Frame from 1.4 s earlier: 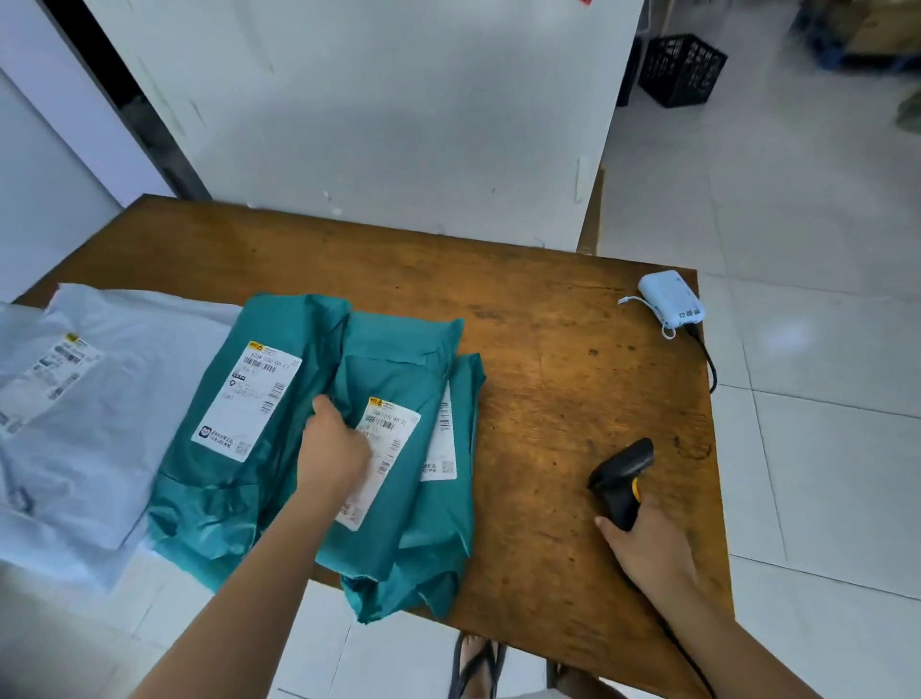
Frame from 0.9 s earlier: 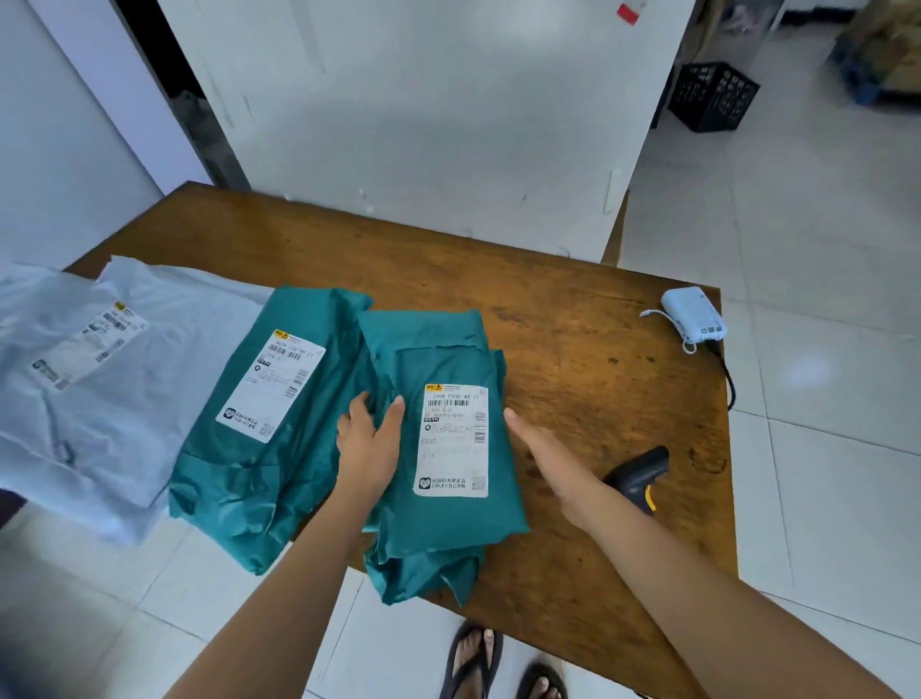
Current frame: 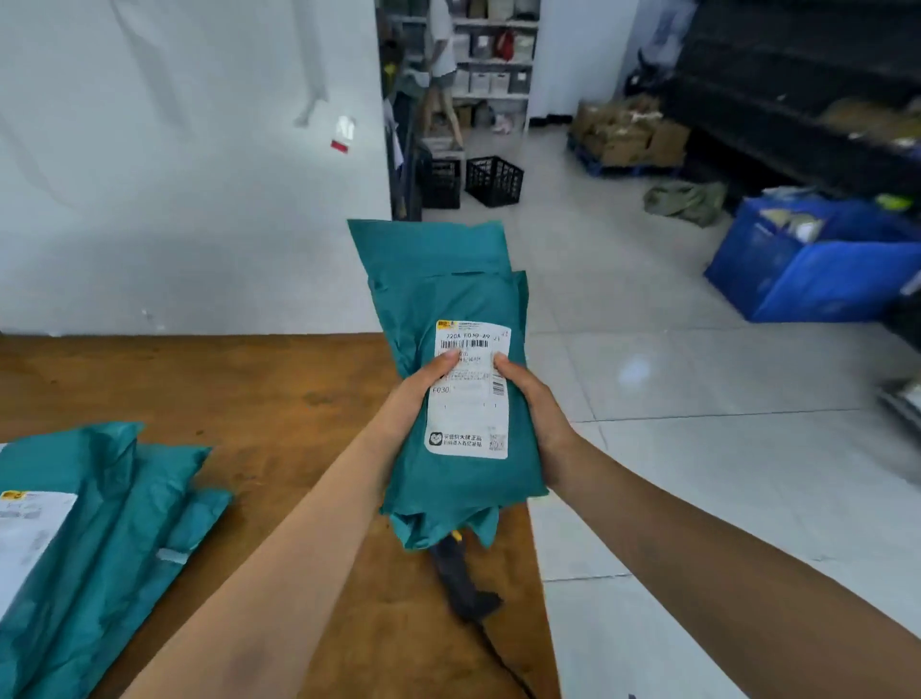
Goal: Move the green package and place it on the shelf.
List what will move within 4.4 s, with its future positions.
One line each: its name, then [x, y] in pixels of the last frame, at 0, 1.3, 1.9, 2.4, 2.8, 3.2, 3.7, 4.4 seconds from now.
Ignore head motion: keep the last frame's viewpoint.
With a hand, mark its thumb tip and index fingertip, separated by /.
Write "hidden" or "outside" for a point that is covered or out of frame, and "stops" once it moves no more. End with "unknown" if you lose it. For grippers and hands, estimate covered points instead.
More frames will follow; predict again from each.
stack of green packages: [455, 378] [629, 100] [421, 89] [307, 117] [309, 115] [345, 93] stops
left hand: [461, 359]/[482, 364] [639, 52]/[656, 46] [429, 49]/[430, 56] [304, 57]/[278, 86] [282, 60]/[264, 67] [417, 83]/[397, 79] [517, 224]/[492, 233] outside
right hand: [488, 363]/[463, 369] [667, 49]/[649, 61] [426, 35]/[431, 53] [295, 57]/[302, 72] [311, 40]/[305, 73] [406, 61]/[388, 66] [500, 175]/[485, 188] [469, 605]/[436, 601]

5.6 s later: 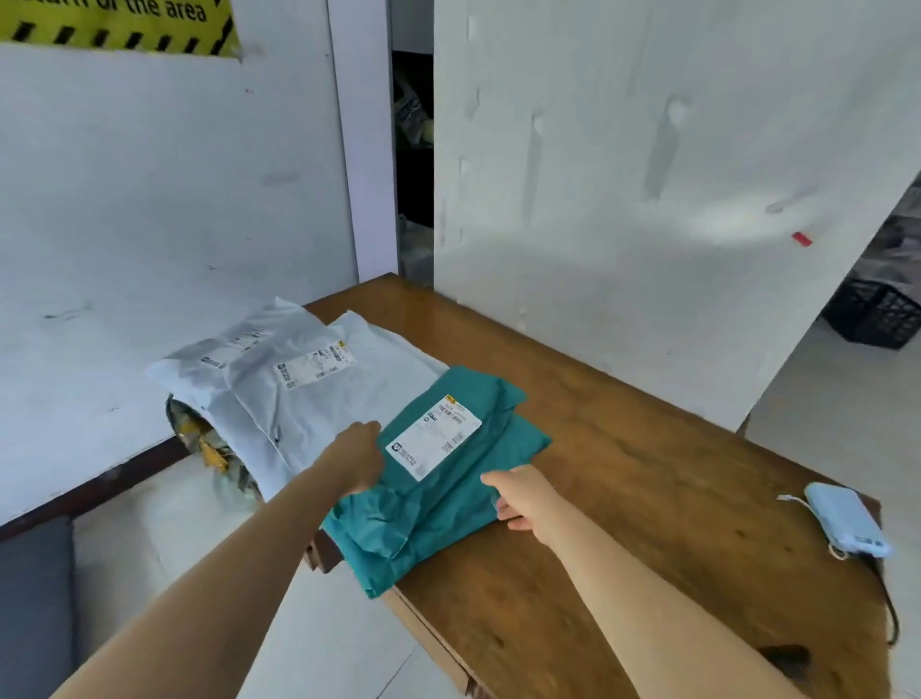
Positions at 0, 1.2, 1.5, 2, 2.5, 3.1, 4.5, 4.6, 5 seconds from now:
stack of green packages: [432, 468] [487, 458] [737, 462] hidden hidden outside [790, 174] [778, 190] [757, 193]
left hand: [375, 446]/[376, 433] [494, 431]/[508, 449] [732, 454]/[774, 449] unknown
right hand: [483, 481]/[494, 489] [512, 446]/[496, 449] [770, 451]/[805, 483] unknown

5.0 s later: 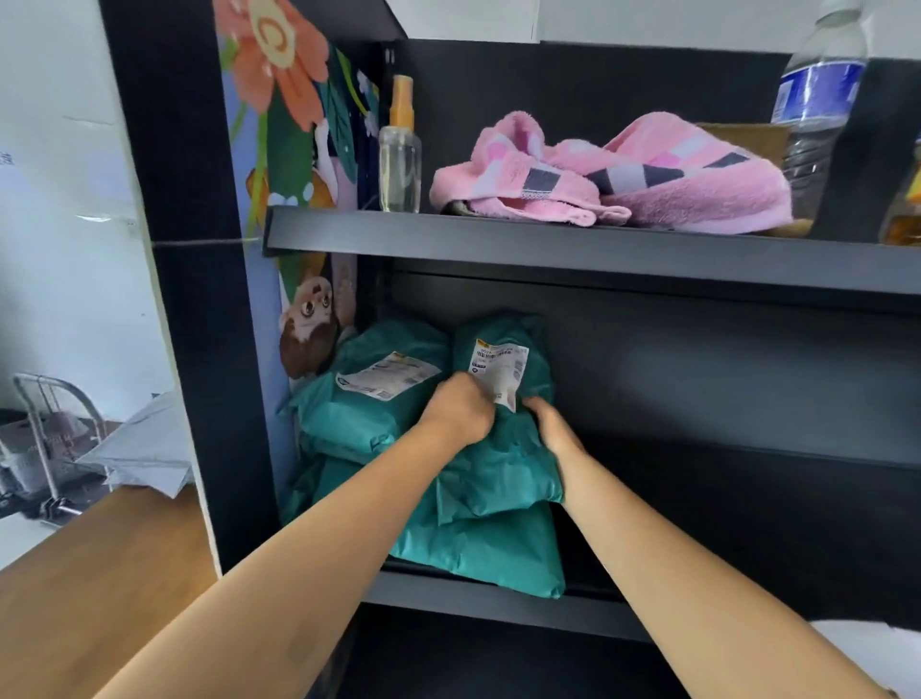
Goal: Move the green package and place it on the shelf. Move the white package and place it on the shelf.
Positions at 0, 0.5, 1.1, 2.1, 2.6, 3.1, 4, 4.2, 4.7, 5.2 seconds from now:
stack of green packages: [360, 418] [380, 439] [382, 445] [372, 456] stops
stack of white packages: [144, 447] [144, 447] [144, 447] [144, 447] [144, 447] [144, 447] [144, 447] [144, 447] [144, 447] [191, 438]
left hand: [475, 399]/[474, 404] [442, 390]/[434, 366] [425, 377]/[396, 367] [241, 646]/[262, 590] unknown
right hand: [511, 396]/[503, 415] [488, 401]/[512, 405] [487, 368]/[512, 380] [339, 591]/[386, 535] outside outside outside outside [84, 420]/[122, 425] [171, 410]/[175, 474]

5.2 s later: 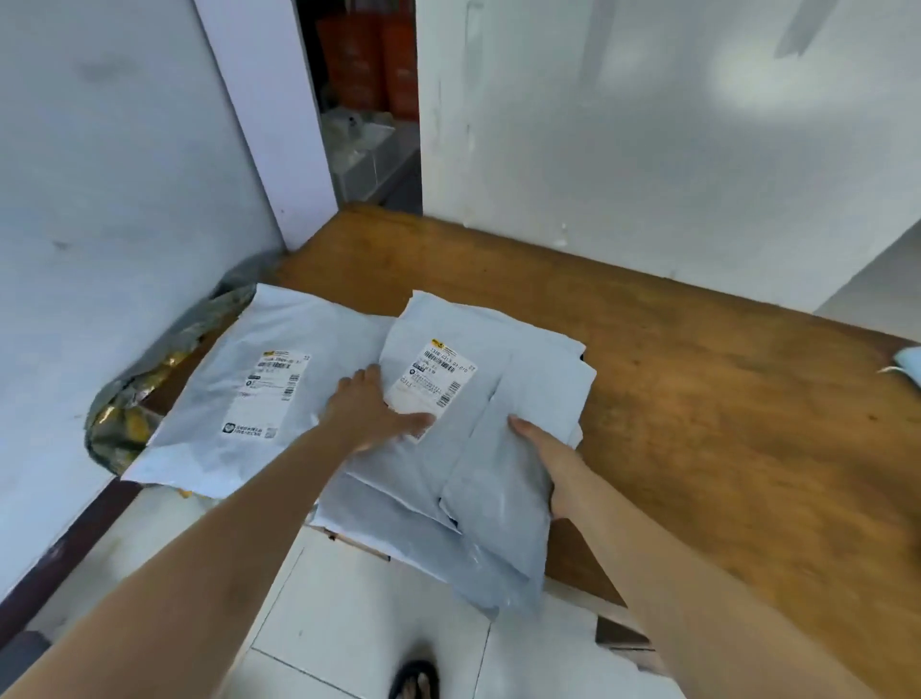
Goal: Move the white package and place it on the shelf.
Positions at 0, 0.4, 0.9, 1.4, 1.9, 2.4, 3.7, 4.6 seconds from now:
stack of white packages: [475, 432] [479, 445] [533, 420] outside hidden hidden outside outside
left hand: [434, 423]/[377, 380] [463, 415]/[447, 422] [509, 391]/[502, 396] outside unknown
right hand: [504, 409]/[544, 445] [527, 423]/[527, 441] [590, 407]/[584, 415] outside unknown

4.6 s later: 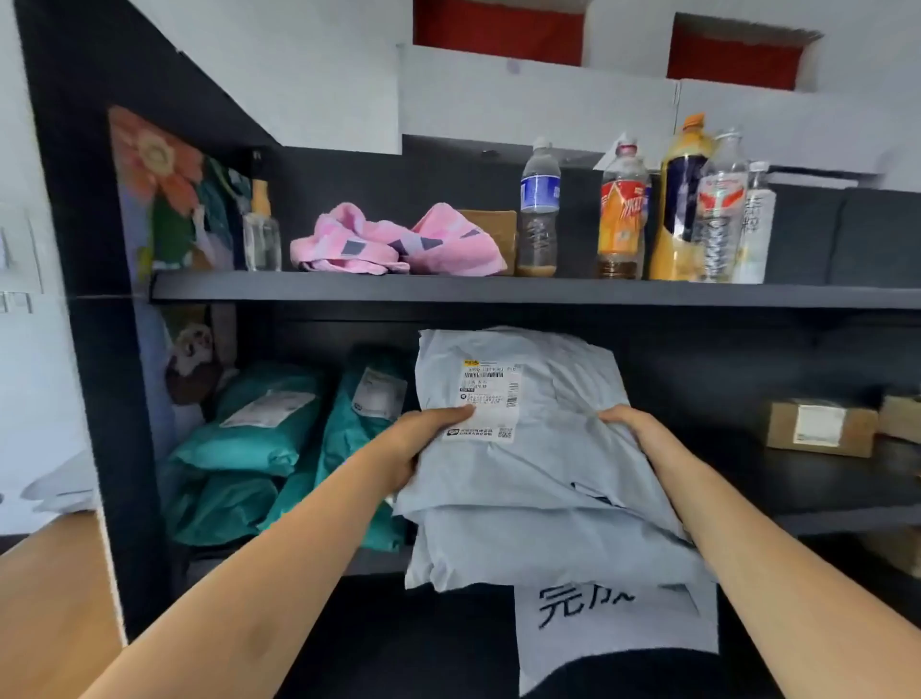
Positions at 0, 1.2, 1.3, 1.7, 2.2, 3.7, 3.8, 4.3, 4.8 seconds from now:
stack of white packages: [535, 454] [471, 435] stops
stack of white packages: [60, 486] [60, 486] [60, 486] [60, 486] [60, 486] [60, 486] [60, 486] [60, 486] [114, 469]
left hand: [481, 411]/[472, 421] [391, 396]/[407, 394] [358, 411]/[377, 404] outside unknown
right hand: [589, 413]/[580, 427] [495, 385]/[496, 379] [453, 399]/[449, 399] outside outside outside outside outside [102, 450]/[125, 474]

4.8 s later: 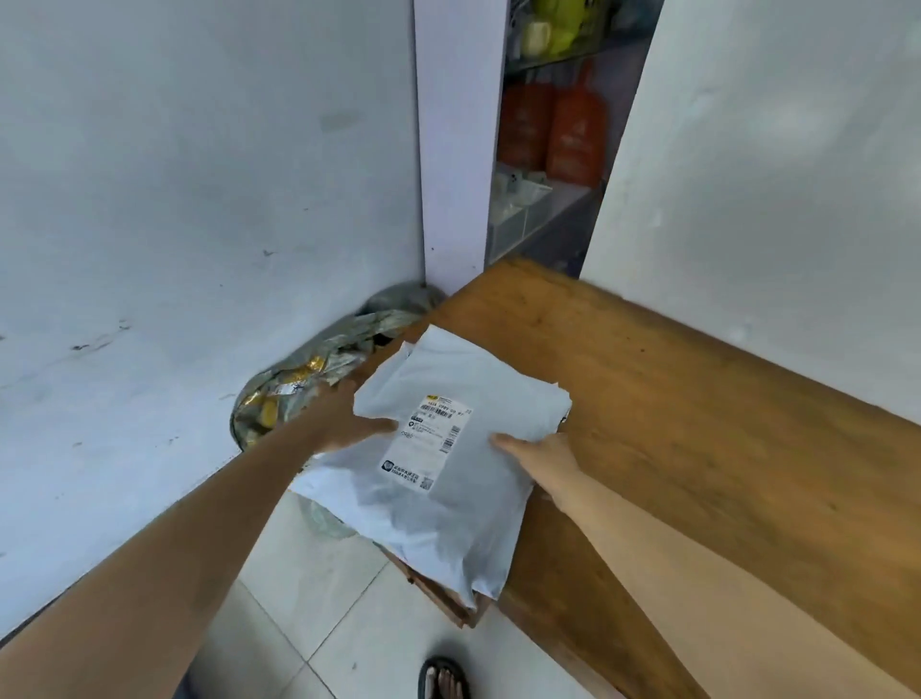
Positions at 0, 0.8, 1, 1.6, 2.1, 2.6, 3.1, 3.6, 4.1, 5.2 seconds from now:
stack of white packages: [439, 454] [438, 463] [435, 460] [564, 455] hidden hidden hidden hidden hidden outside
left hand: [407, 423]/[364, 379] [403, 388]/[398, 406] [410, 390]/[408, 396] [563, 371]/[562, 372] unknown
right hand: [481, 434]/[519, 436] [475, 431]/[480, 447] [469, 426]/[479, 441] [649, 472]/[634, 468] unknown

